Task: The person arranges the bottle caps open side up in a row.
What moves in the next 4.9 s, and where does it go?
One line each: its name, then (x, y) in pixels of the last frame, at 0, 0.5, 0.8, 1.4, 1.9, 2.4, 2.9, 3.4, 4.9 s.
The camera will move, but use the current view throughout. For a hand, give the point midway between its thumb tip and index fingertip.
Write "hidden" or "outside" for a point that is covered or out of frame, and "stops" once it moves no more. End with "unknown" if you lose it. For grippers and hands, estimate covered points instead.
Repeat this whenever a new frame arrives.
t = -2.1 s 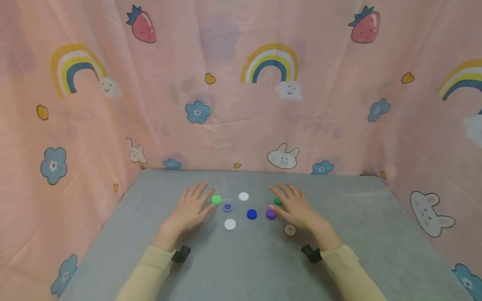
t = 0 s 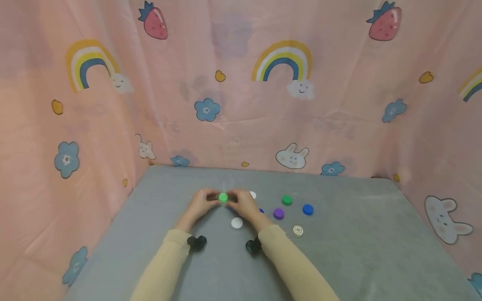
light green bottle cap: (223, 197) (224, 198) (224, 197) (225, 197) (226, 205) (227, 215) (227, 223) (223, 228) (218, 226)
left hand: (229, 197) (230, 198) (230, 198) (232, 197) (232, 205) (233, 216) (233, 224) (230, 228) (225, 227)
right hand: (233, 198) (232, 198) (232, 198) (233, 198) (234, 205) (235, 215) (236, 223) (232, 228) (228, 227)

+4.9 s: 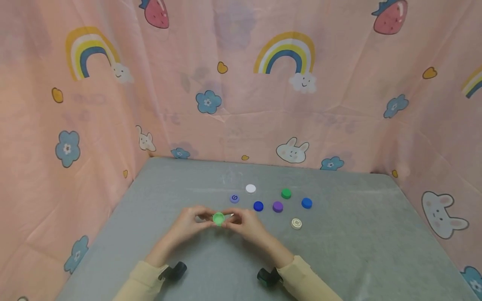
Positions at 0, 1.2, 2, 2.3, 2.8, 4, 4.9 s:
light green bottle cap: (218, 218) (196, 225) (191, 231) stops
left hand: (224, 219) (203, 225) (197, 229) (196, 230) (195, 230) (237, 210) (241, 215)
right hand: (228, 219) (206, 226) (202, 231) (202, 231) (202, 231) (247, 209) (247, 217)

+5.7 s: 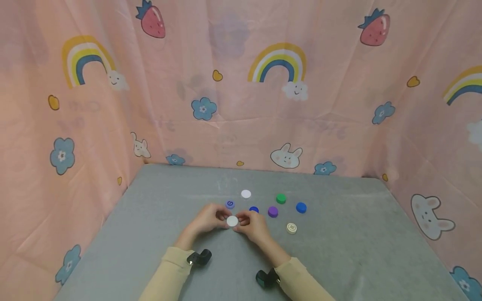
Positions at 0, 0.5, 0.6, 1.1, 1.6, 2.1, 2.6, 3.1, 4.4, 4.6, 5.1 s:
white bottle cap: (232, 221) (231, 218) (230, 217) (229, 218) (227, 221) (229, 220) (229, 223) (229, 224) (216, 223) (214, 225) (207, 231)
left hand: (237, 221) (237, 217) (237, 217) (234, 217) (232, 219) (232, 218) (234, 219) (234, 221) (221, 222) (220, 224) (212, 230)
right hand: (242, 222) (241, 218) (241, 218) (238, 218) (237, 220) (238, 219) (238, 219) (239, 219) (226, 223) (224, 226) (218, 234)

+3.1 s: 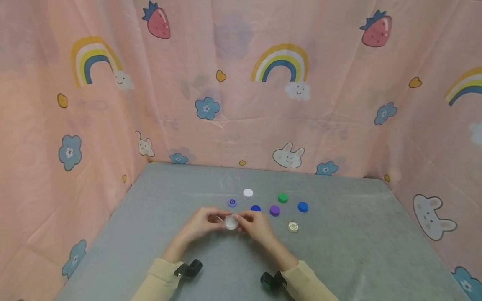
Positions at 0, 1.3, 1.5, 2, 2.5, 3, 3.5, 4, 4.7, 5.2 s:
white bottle cap: (231, 222) (219, 221) (216, 223) (209, 229) (206, 235) stops
left hand: (236, 219) (224, 220) (222, 222) (214, 228) (212, 233) (212, 234) (211, 234) (216, 219) (230, 200) (234, 200)
right hand: (241, 217) (229, 221) (226, 224) (220, 231) (217, 237) (217, 238) (219, 238) (227, 222) (242, 199) (242, 200)

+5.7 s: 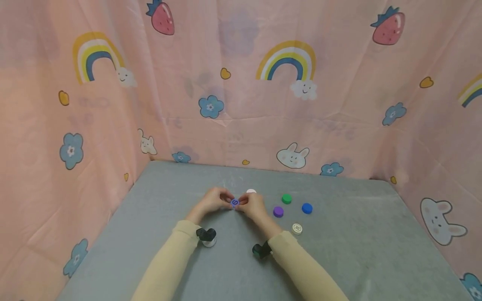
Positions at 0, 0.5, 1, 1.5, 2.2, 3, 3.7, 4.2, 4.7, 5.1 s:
translucent blue bottle cap: (235, 202) (235, 204) (234, 203) (234, 204) (234, 207) (232, 218) (233, 227) stops
left hand: (240, 202) (240, 203) (240, 203) (240, 203) (240, 207) (240, 219) (239, 226) stops
right hand: (245, 203) (244, 204) (243, 204) (242, 205) (243, 207) (241, 219) (241, 226) stops

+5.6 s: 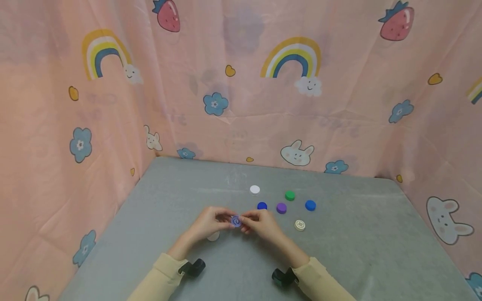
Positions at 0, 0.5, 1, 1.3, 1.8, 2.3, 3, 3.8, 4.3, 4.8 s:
translucent blue bottle cap: (236, 221) (235, 221) (235, 224) (233, 227) (233, 232) (231, 234) (230, 237) stops
left hand: (243, 220) (242, 221) (241, 223) (240, 226) (239, 231) (238, 234) (237, 236) (246, 203) (256, 189) (259, 190)
right hand: (246, 218) (245, 221) (244, 225) (242, 228) (243, 232) (242, 234) (242, 236) (260, 196) (266, 189) (265, 191)

